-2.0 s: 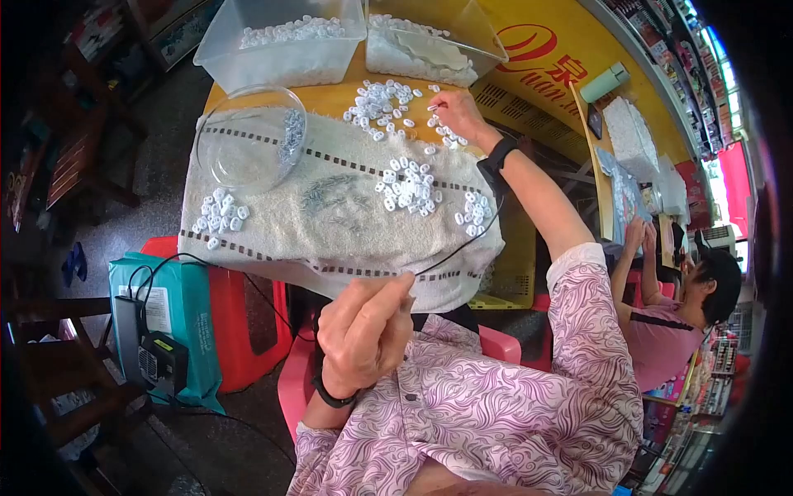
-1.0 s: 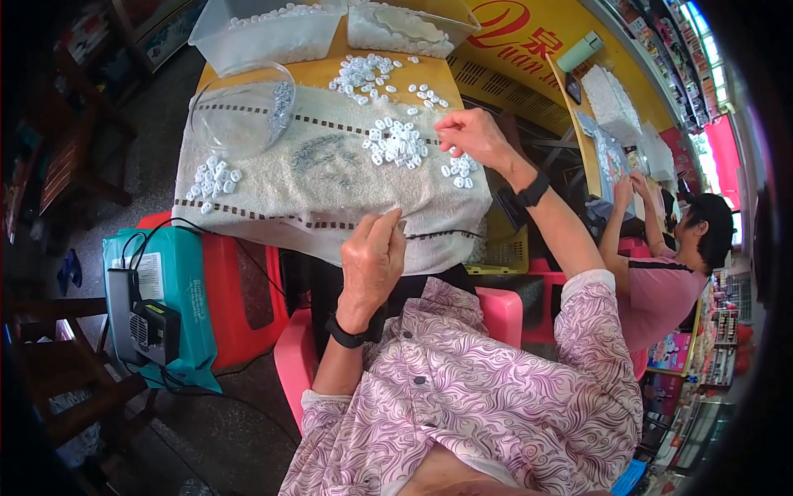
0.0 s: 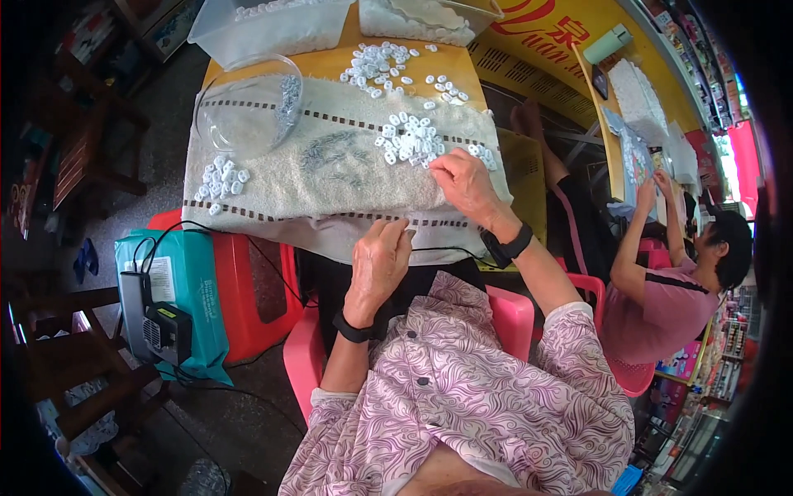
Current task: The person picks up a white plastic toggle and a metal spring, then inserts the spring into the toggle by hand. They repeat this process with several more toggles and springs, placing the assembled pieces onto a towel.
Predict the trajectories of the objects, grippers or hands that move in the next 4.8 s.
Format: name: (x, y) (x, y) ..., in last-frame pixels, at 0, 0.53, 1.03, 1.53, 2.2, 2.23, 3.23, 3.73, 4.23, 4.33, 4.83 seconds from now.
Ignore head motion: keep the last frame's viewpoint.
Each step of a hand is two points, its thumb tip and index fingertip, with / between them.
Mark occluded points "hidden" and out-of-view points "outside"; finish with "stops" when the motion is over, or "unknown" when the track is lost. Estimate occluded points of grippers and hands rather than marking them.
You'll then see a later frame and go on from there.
small white plastic toggle plunger: hidden (423, 164) (413, 191) (410, 199) (408, 201) (408, 200) (404, 204) (405, 207) (413, 198) stops
left hand: (406, 234)/(405, 224) (394, 221)/(394, 211) (401, 206)/(403, 194) (400, 202)/(405, 201) (399, 205)/(404, 208) (399, 204)/(405, 207) (326, 186)/(328, 177) (327, 184)/(326, 180) (388, 199)/(395, 202) (393, 201)/(401, 204) (398, 208)/(405, 211)
right hand: (438, 172)/(436, 167) (430, 174)/(431, 168) (425, 193)/(422, 198) (415, 204)/(414, 205) (414, 204)/(413, 203) (414, 204)/(413, 203) (409, 206)/(407, 210) (411, 208)/(408, 210) (420, 197)/(412, 199) stops

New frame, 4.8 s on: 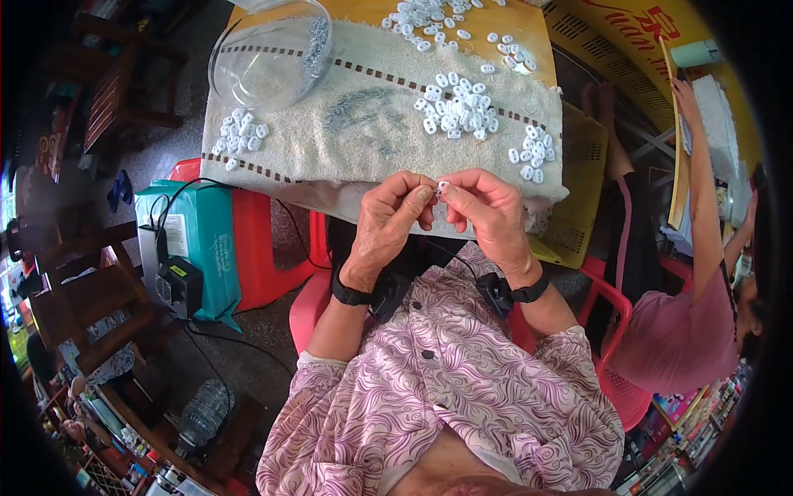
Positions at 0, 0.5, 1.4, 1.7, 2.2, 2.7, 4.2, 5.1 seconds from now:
left hand: (426, 190)/(434, 194) (428, 191)/(434, 195) (426, 188)/(436, 196) (429, 189)/(435, 197) (435, 192)/(434, 198) (442, 195)/(448, 195) (438, 190)/(440, 179) (435, 184)/(437, 182)
right hand: (450, 191)/(443, 187) (451, 195)/(445, 193) (452, 197)/(444, 191) (452, 197)/(445, 192) (452, 202)/(449, 194) (465, 196)/(459, 190) (461, 187)/(453, 177) (456, 189)/(450, 179)

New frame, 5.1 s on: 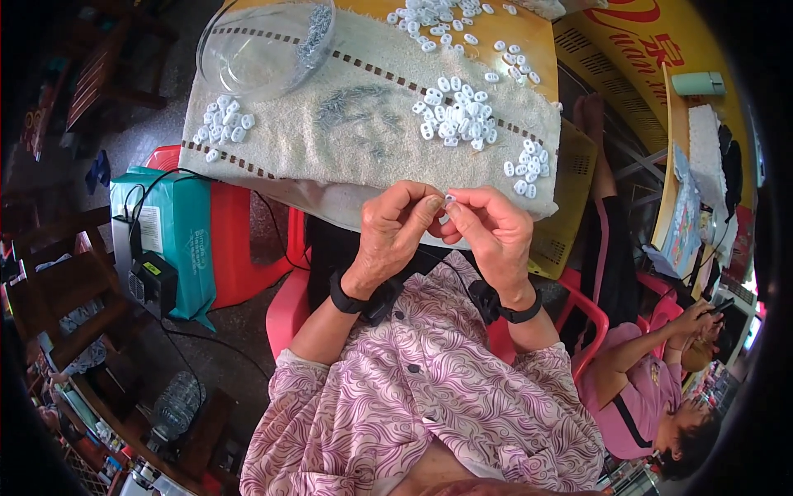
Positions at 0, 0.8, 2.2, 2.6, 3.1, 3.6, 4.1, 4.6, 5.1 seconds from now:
small white plastic toggle plunger: (450, 200) (449, 194) (443, 190) (441, 189) (446, 178) (449, 176) (453, 175) (440, 183) (435, 183)
white oval two-hole toggle housing: hidden hidden hidden hidden hidden hidden (414, 147) (411, 168) (414, 176)
left hand: (434, 200)/(436, 199) (432, 192)/(438, 194) (433, 197)/(438, 193) (429, 194)/(435, 194) (413, 181)/(417, 176) (419, 135)/(414, 115) (413, 159)/(416, 135) (406, 177)/(414, 150) (402, 179)/(413, 169)
right hand: (456, 209)/(451, 198) (456, 202)/(451, 192) (454, 196)/(445, 183) (448, 195)/(442, 188) (452, 181)/(447, 179) unknown

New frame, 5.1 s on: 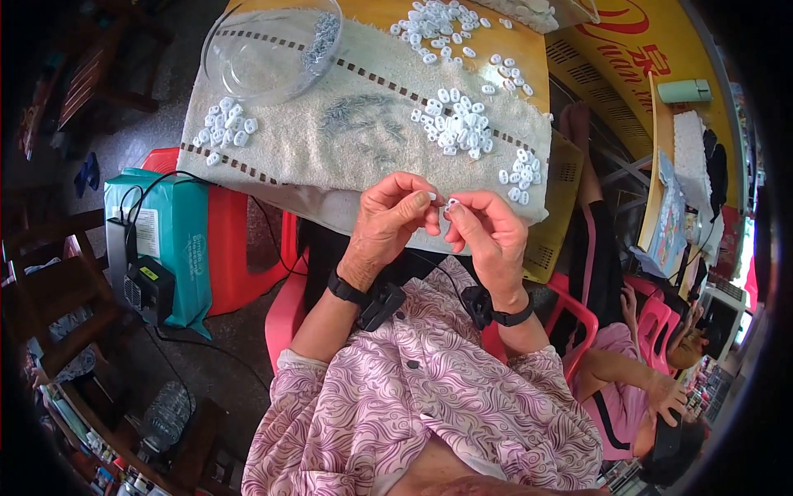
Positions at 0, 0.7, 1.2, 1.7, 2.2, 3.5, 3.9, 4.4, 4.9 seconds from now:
small white plastic toggle plunger: (451, 203) (453, 192) (447, 196) (442, 195) (441, 192) stops
white oval two-hole toggle housing: (432, 196) (438, 190) (426, 185) (425, 187) (425, 185) (421, 183) (426, 183) stops
left hand: (421, 199)/(431, 189) (434, 201)/(440, 176) (422, 195)/(431, 171) (418, 197)/(430, 171) (423, 196)/(429, 168) (418, 193)/(424, 169) (423, 196)/(430, 171) (428, 198)/(434, 175) (428, 198)/(434, 177)
right hand: (457, 210)/(452, 202) (459, 196)/(453, 190) (454, 201)/(449, 193) (449, 200)/(445, 194) (448, 197)/(444, 191) (442, 196)/(439, 188) stops

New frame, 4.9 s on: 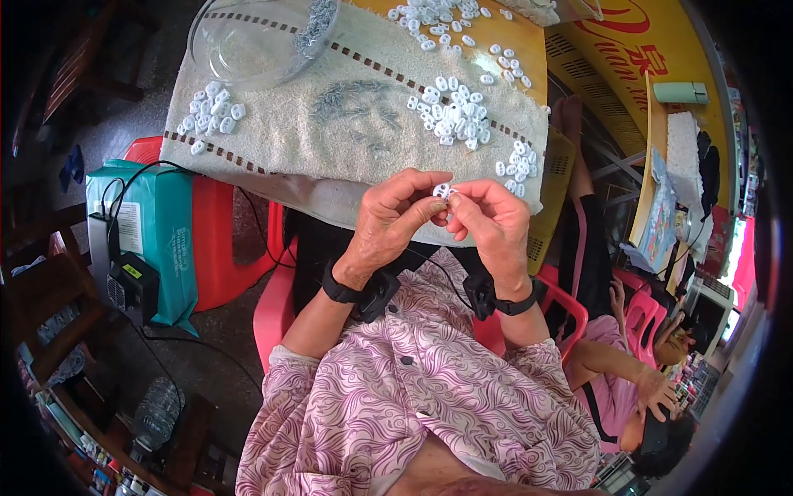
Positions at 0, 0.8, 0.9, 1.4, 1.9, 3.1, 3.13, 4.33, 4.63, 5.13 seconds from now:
small white plastic toggle plunger: (450, 193) (443, 191) (443, 191) (448, 192) (451, 192) (450, 194) (450, 194) (447, 201) (449, 210) (448, 197)
white oval two-hole toggle housing: (441, 191) (435, 190) (435, 190) (439, 188) (443, 189) (441, 193) (441, 193) (439, 200) (442, 209) (441, 195)
left hand: (440, 203)/(447, 181) (435, 200)/(444, 180) (434, 201)/(444, 182) (437, 199)/(444, 175) (441, 202)/(446, 180) (439, 205)/(446, 181) (439, 205)/(446, 181) (436, 207)/(445, 192) (438, 216)/(448, 203) (440, 207)/(450, 187)
right hand: (457, 196)/(452, 192) (453, 195)/(446, 189) (453, 196)/(446, 190) (458, 197)/(450, 190) (459, 199)/(455, 192) (460, 201)/(457, 195) (460, 201)/(456, 195) (449, 204)/(450, 202) (450, 211)/(452, 211) (453, 202)/(452, 199)

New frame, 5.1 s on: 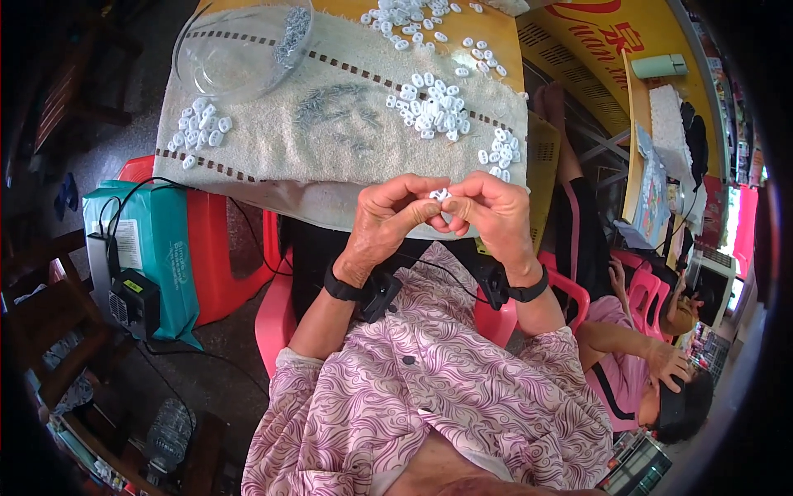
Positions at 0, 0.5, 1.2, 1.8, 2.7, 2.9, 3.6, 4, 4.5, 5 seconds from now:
small white plastic toggle plunger: (444, 196) (453, 197) (462, 204) (475, 207) (488, 217) (490, 222) (495, 223) (497, 213) (492, 205) (423, 104)
white oval two-hole toggle housing: (437, 195) (447, 194) (456, 202) (470, 204) (483, 215) (485, 221) (491, 221) (493, 211) (488, 205) (418, 104)
left hand: (437, 206)/(445, 186) (444, 207)/(452, 182) (456, 216)/(461, 195) (469, 219)/(474, 198) (480, 227)/(485, 211) (482, 231)/(488, 216) (493, 232)/(497, 222) (491, 222)/(500, 203) (491, 214)/(496, 198) (427, 113)/(430, 99)
right hand: (449, 200)/(448, 198) (460, 202)/(457, 198) (472, 204)/(466, 209) (484, 209)/(478, 213) (496, 220)/(492, 224) (497, 223)/(494, 228) (498, 223)/(496, 232) (509, 213)/(498, 220) (505, 206)/(498, 211) (486, 203)/(483, 208)

